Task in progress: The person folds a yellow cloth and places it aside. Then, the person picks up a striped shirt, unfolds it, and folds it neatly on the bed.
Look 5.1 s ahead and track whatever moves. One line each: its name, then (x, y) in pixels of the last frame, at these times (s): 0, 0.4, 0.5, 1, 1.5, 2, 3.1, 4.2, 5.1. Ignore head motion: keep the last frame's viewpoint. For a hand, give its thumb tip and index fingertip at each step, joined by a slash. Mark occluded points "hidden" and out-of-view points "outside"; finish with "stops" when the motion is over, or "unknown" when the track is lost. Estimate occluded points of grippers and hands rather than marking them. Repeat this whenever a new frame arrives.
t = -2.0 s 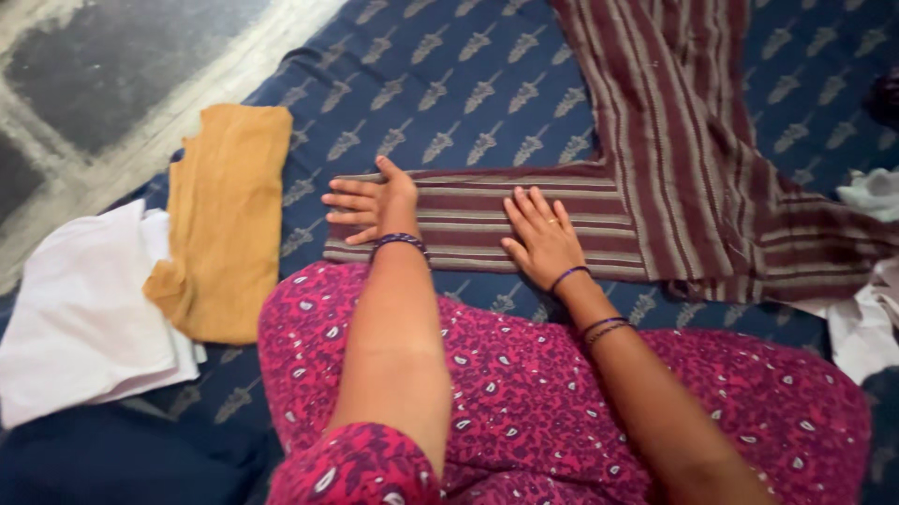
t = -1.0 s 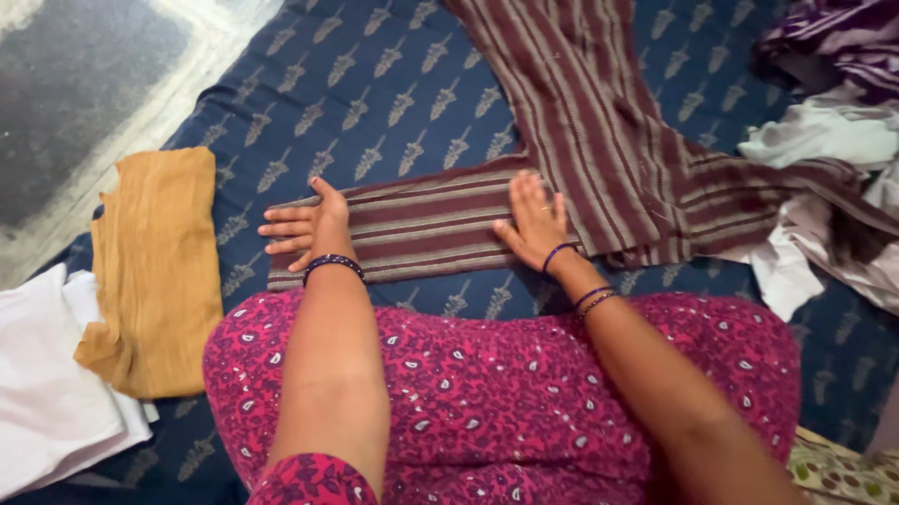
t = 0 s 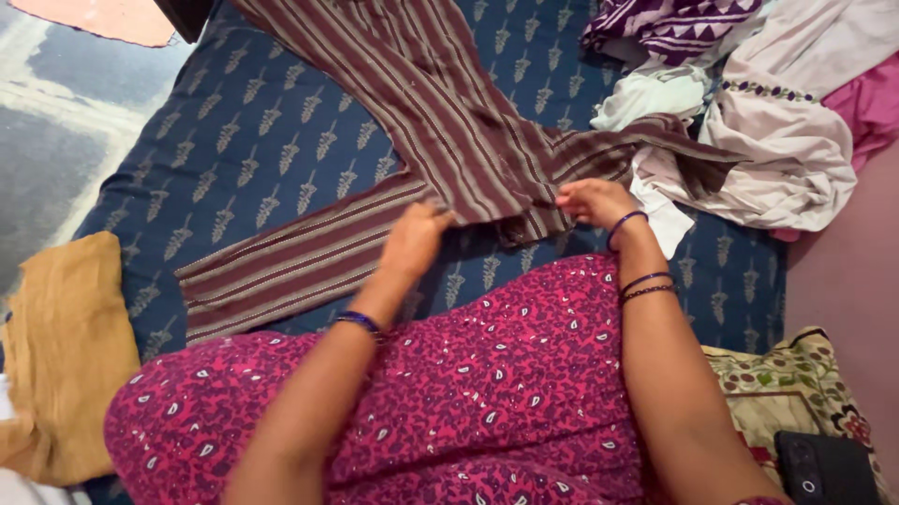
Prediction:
maroon striped shirt: (435, 119) (411, 122) (395, 124) (347, 131) (351, 126) (345, 116) (322, 136) (318, 129) (318, 129)
left hand: (438, 229)/(449, 214) (271, 233)/(285, 232) (244, 244)/(256, 241) (208, 254)/(203, 257) (413, 245)/(417, 236) (287, 193)/(287, 172) (371, 218)/(373, 205) (407, 256)/(350, 194) (402, 257)/(352, 195)
right hand: (573, 191)/(564, 191) (539, 223)/(535, 227) (541, 227)/(536, 229) (556, 224)/(550, 229) (657, 173)/(673, 172) (663, 164)/(667, 163) (648, 180)/(657, 179) (559, 182)/(608, 173) (437, 225)/(461, 187)

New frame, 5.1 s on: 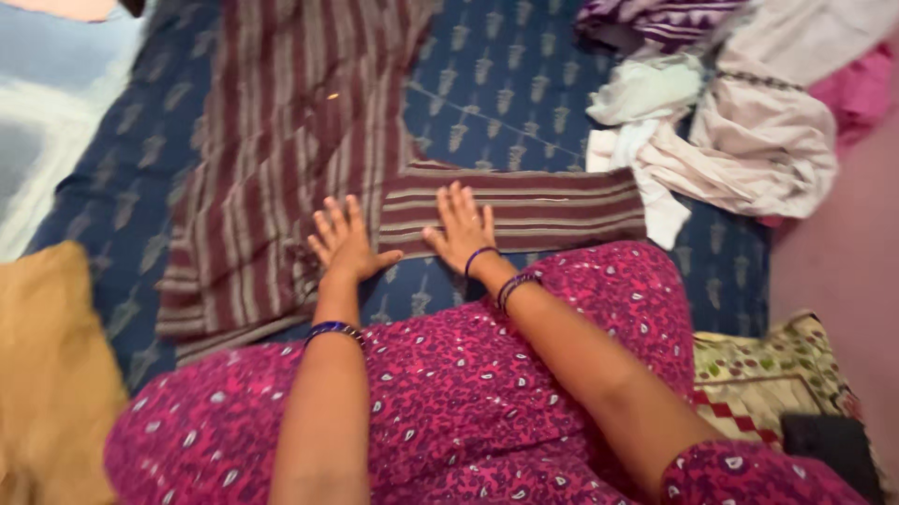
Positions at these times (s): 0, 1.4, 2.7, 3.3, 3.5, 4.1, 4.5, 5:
maroon striped shirt: (309, 133) (327, 138) (383, 164) (377, 158) (374, 153) stops
left hand: (402, 260)/(349, 197) (271, 265)/(265, 251) (322, 247)/(316, 249) (252, 256)/(233, 256) (239, 265)/(214, 262) (350, 231)/(328, 202) (375, 268)/(305, 217) (378, 273)/(310, 217)
right hand: (436, 226)/(458, 187) (465, 201)/(468, 198) (561, 223)/(568, 209) (536, 160)/(537, 171) (541, 173)/(548, 181) (449, 213)/(452, 177) (461, 187)/(488, 154) (422, 163)/(443, 126)

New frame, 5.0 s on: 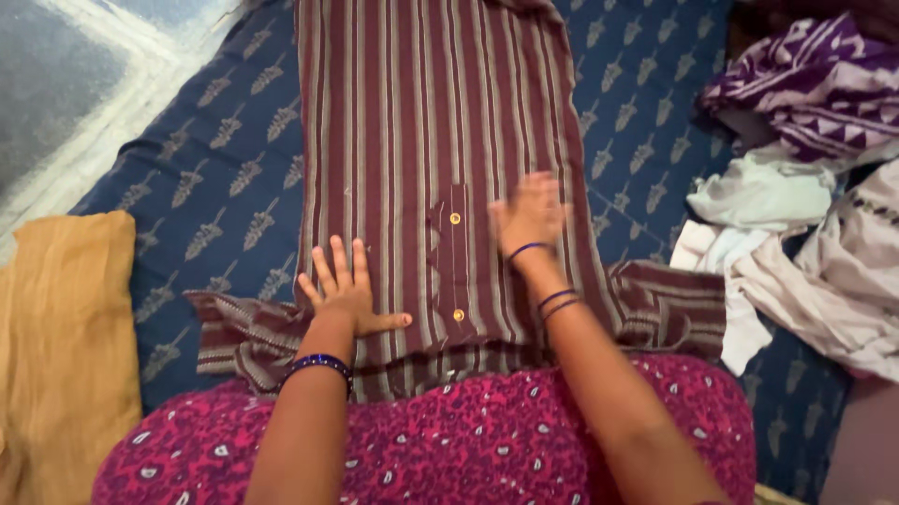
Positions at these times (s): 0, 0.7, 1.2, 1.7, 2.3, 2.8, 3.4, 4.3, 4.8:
maroon striped shirt: (442, 189) (442, 189) (442, 189) (442, 189) (442, 189) (442, 189) (462, 176) (468, 189) (466, 190)
left hand: (409, 324)/(351, 240) (417, 332)/(359, 249) (418, 330)/(362, 247) (419, 329)/(363, 247) (416, 326)/(358, 242) (414, 325)/(355, 240) (409, 271)/(366, 223) (333, 237)/(328, 225) (328, 222)/(328, 227)
right hand: (486, 207)/(521, 172) (403, 205)/(414, 162) (414, 137)/(426, 95) (317, 191)/(307, 135) (481, 130)/(506, 92) (570, 189)/(606, 163) (591, 241)/(605, 224) (602, 234)/(609, 218) (616, 238)/(623, 220)

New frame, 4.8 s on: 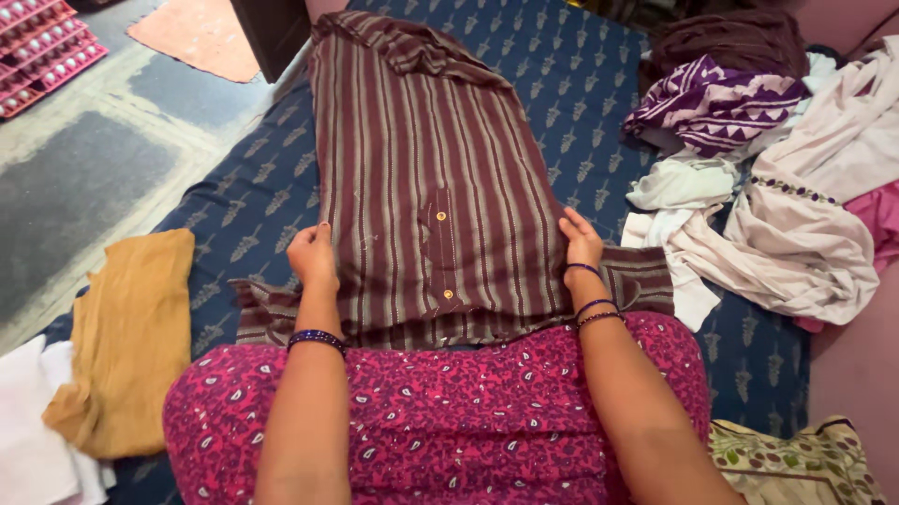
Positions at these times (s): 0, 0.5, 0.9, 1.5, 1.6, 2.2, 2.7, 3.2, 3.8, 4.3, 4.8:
maroon striped shirt: (433, 189) (440, 199) (432, 213) (446, 271) (450, 280) (428, 265) (418, 238) (420, 253) stops
left hand: (324, 224)/(324, 231) (304, 233)/(306, 234) (315, 300)/(306, 264) (292, 408)/(295, 407) (295, 427)/(298, 426) (497, 322)/(499, 281) (427, 219)/(430, 214) (416, 220)/(415, 227) (416, 221)/(420, 223) (427, 213)/(432, 214) (432, 215)/(437, 218)
right hand: (563, 224)/(567, 210) (607, 224)/(602, 210) (590, 258)/(586, 246) (648, 346)/(656, 349) (656, 364)/(666, 368) (520, 227)/(516, 211) (441, 157)/(445, 134) (443, 223)/(443, 222) (410, 144)/(408, 135) (429, 197)/(427, 188) (437, 221)/(432, 204)

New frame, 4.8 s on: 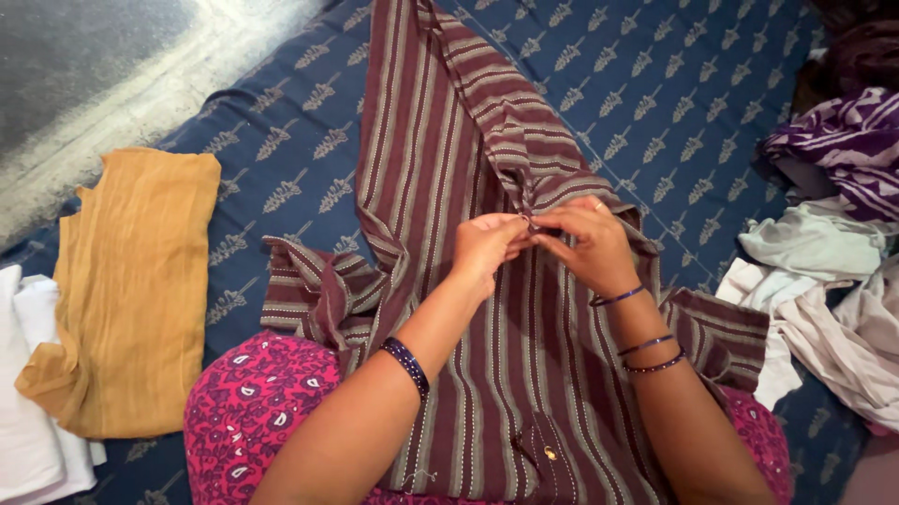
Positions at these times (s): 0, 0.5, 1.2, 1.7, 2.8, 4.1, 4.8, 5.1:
maroon striped shirt: (499, 267) (492, 275) (515, 310) (514, 238) (496, 280) (477, 223) (508, 178) (508, 178)
left hand: (523, 219)/(526, 222) (499, 216)/(476, 187) (338, 125)/(342, 116) (465, 24)/outside (345, 248)/(334, 240) (404, 232)/(363, 209) stops
right hand: (536, 240)/(537, 218) (570, 299)/(558, 290) (780, 272)/(768, 264) (713, 83)/(755, 46) (617, 304)/(638, 305) (618, 128)/(631, 127) (480, 215)/(477, 165) (575, 75)/(608, 49)

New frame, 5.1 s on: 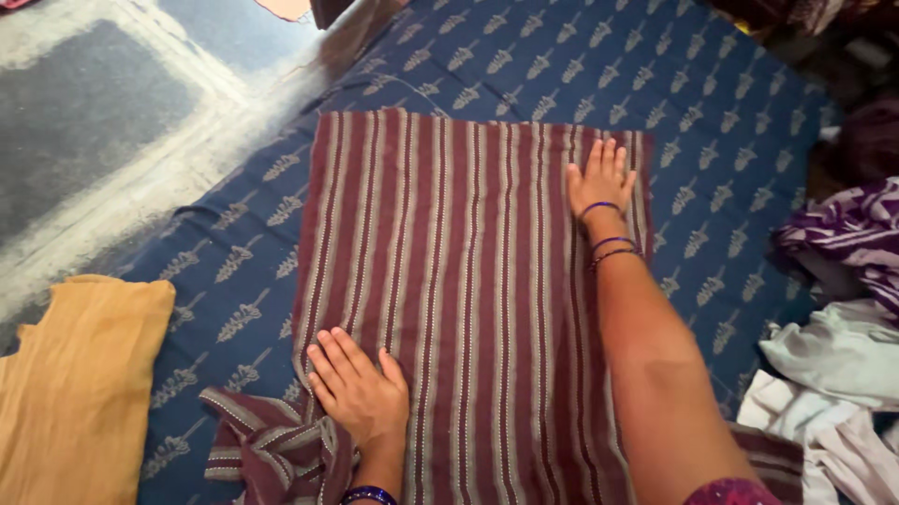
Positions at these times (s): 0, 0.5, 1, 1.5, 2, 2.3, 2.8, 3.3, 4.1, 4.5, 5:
right hand: (560, 162)/(593, 134) (410, 267)/(387, 233) (331, 335)/(297, 289) (364, 190)/(370, 140) (570, 149)/(599, 119) (392, 245)/(404, 195) (601, 204)/(635, 177) (397, 315)/(415, 262) (425, 272)/(437, 222) (538, 193)/(566, 172) (537, 168)/(560, 138)

